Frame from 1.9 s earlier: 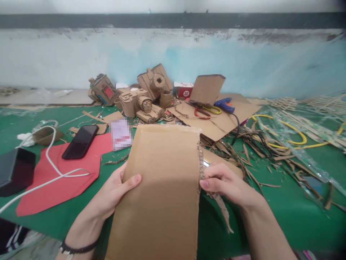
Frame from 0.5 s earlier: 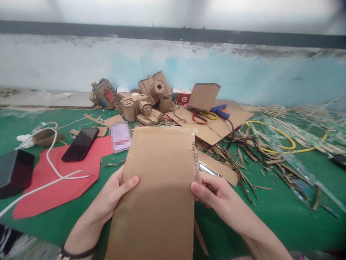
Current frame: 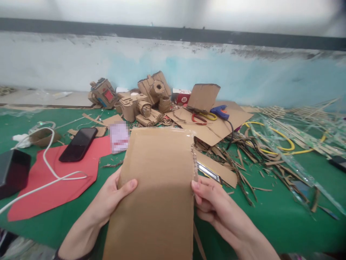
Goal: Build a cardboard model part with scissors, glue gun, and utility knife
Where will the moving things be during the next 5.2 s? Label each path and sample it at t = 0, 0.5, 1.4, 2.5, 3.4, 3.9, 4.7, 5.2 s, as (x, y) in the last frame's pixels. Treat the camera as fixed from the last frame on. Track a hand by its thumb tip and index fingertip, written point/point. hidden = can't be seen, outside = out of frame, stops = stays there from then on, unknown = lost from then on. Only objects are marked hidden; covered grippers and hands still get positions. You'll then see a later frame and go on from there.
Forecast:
large rectangular cardboard sheet: (155, 195) (155, 196) (155, 196) (156, 196) (156, 195) (153, 196) (143, 195) (143, 194)
long torn cardboard strip: (199, 240) (199, 240) (199, 240) (199, 240) (199, 240) (199, 240) (199, 240) (236, 259)
short torn cardboard strip: (195, 165) (195, 166) (195, 166) (201, 176) (203, 172) hidden hidden hidden
left hand: (140, 176)/(141, 160) (140, 176)/(140, 160) (139, 179)/(139, 160) (140, 179)/(139, 160) (139, 179)/(139, 162) (139, 179)/(138, 163) (131, 173)/(131, 162) (128, 173)/(129, 166)
right hand: (190, 181)/(200, 201) (192, 174)/(202, 193) (190, 166)/(202, 179) (193, 155)/(202, 171) (192, 147)/(204, 162) outside (182, 184)/(181, 170) (194, 215)/(191, 221)

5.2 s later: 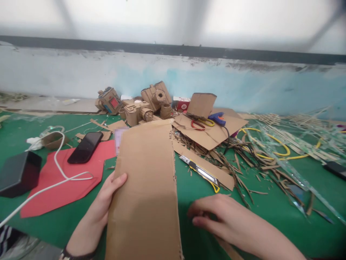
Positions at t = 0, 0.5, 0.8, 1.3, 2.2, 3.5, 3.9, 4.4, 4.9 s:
large rectangular cardboard sheet: (145, 195) (148, 199) (149, 185) (158, 172) (162, 164) stops
yellow utility knife: (201, 173) (201, 167) (209, 171) (222, 183) (209, 171) (201, 163) (201, 163) (199, 163) (197, 163)
left hand: (132, 173)/(132, 167) (135, 167)/(133, 158) (137, 143)/(133, 137) (150, 128)/(137, 117) (179, 165)/(178, 148) (174, 162)/(179, 151) stops
right hand: (193, 215)/(189, 221) (200, 170)/(200, 164) (206, 168)/(202, 159) (205, 175)/(203, 165) (197, 163)/(202, 156) (190, 159)/(189, 155) stops

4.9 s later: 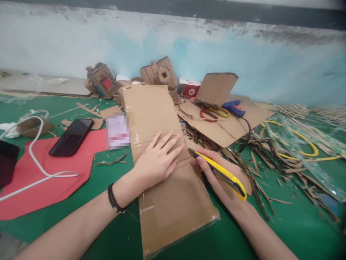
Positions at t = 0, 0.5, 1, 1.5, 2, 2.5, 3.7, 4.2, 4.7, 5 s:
yellow utility knife: (218, 173) (219, 175) (220, 179) (222, 184) (228, 199) (231, 210) outside outside (262, 232) (255, 209)
right hand: (199, 157)/(195, 152) (199, 159)/(195, 155) (201, 160)/(198, 158) (202, 163)/(200, 162) (205, 172)/(202, 169) (208, 180)/(204, 174) (225, 214)/(217, 205) (240, 249)/(229, 235) unknown

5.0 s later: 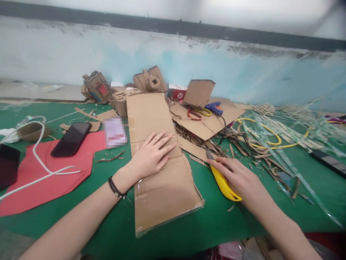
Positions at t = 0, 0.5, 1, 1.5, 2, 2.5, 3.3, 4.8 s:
large rectangular cardboard sheet: (157, 157) (157, 157) (165, 155) (162, 161) (157, 162) (151, 178) (145, 171) (144, 169)
yellow utility knife: (222, 179) (236, 185) stops
thin cardboard edge sliver: (197, 190) (197, 190) (201, 195) (205, 204) (213, 217) (217, 231) hidden hidden
left hand: (168, 155)/(175, 146) (168, 155)/(174, 147) (142, 140)/(142, 127) (132, 153)/(130, 145) (127, 145)/(121, 135) (126, 152)/(128, 140) (119, 152)/(117, 139) (113, 154)/(108, 144)
right hand: (227, 170)/(209, 161) (189, 162)/(188, 164) (195, 148)/(193, 151) (204, 154)/(195, 152) (195, 167)/(191, 180) (189, 186)/(193, 197) (176, 172)/(185, 193) (185, 204)/(184, 219)

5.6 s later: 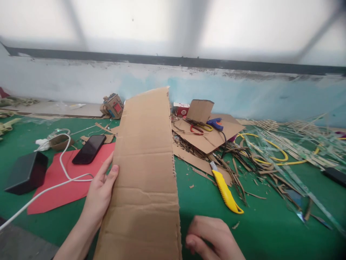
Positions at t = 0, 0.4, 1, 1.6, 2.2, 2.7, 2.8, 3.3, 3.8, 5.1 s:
large rectangular cardboard sheet: (143, 176) (155, 184) (150, 191) (148, 191) (155, 193) (155, 193) (157, 194) (157, 195) (161, 200) (160, 202)
yellow utility knife: (225, 189) (225, 189) (225, 189) (225, 189) (221, 177) (196, 185) (192, 183) (186, 190) (191, 195) (185, 170)
left hand: (122, 161)/(115, 152) (131, 175)/(126, 162) (125, 170)/(128, 161) (128, 169)/(128, 160) (133, 173)/(135, 162) (132, 171)/(123, 157) (134, 175)/(132, 159) (144, 155)/(144, 146) (146, 146)/(149, 145) (156, 155)/(153, 149)
right hand: (185, 239)/(192, 254) (196, 176)/(193, 173) (181, 172)/(187, 185) (185, 164)/(189, 176) (218, 175)/(214, 163) (184, 163)/(183, 163) (177, 165)/(178, 163) (173, 166)/(172, 160) (176, 173)/(176, 171) (175, 163)/(177, 167)

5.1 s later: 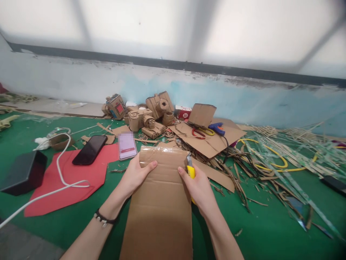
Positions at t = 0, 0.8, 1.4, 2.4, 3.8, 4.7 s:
large rectangular cardboard sheet: (161, 206) (160, 199) (161, 189) stops
yellow utility knife: (191, 175) (204, 179) (204, 138) (181, 148) hidden (186, 144)
left hand: (160, 158)/(155, 151) (163, 161)/(169, 154) (173, 145)/(167, 145) (169, 149)/(169, 149) (181, 152)/(181, 141) (186, 156)/(184, 144)
right hand: (177, 167)/(179, 171) (199, 181)/(205, 166) (231, 137)/(192, 134) (186, 152)/(179, 143) (183, 146)/(186, 151) (185, 150)/(186, 156)

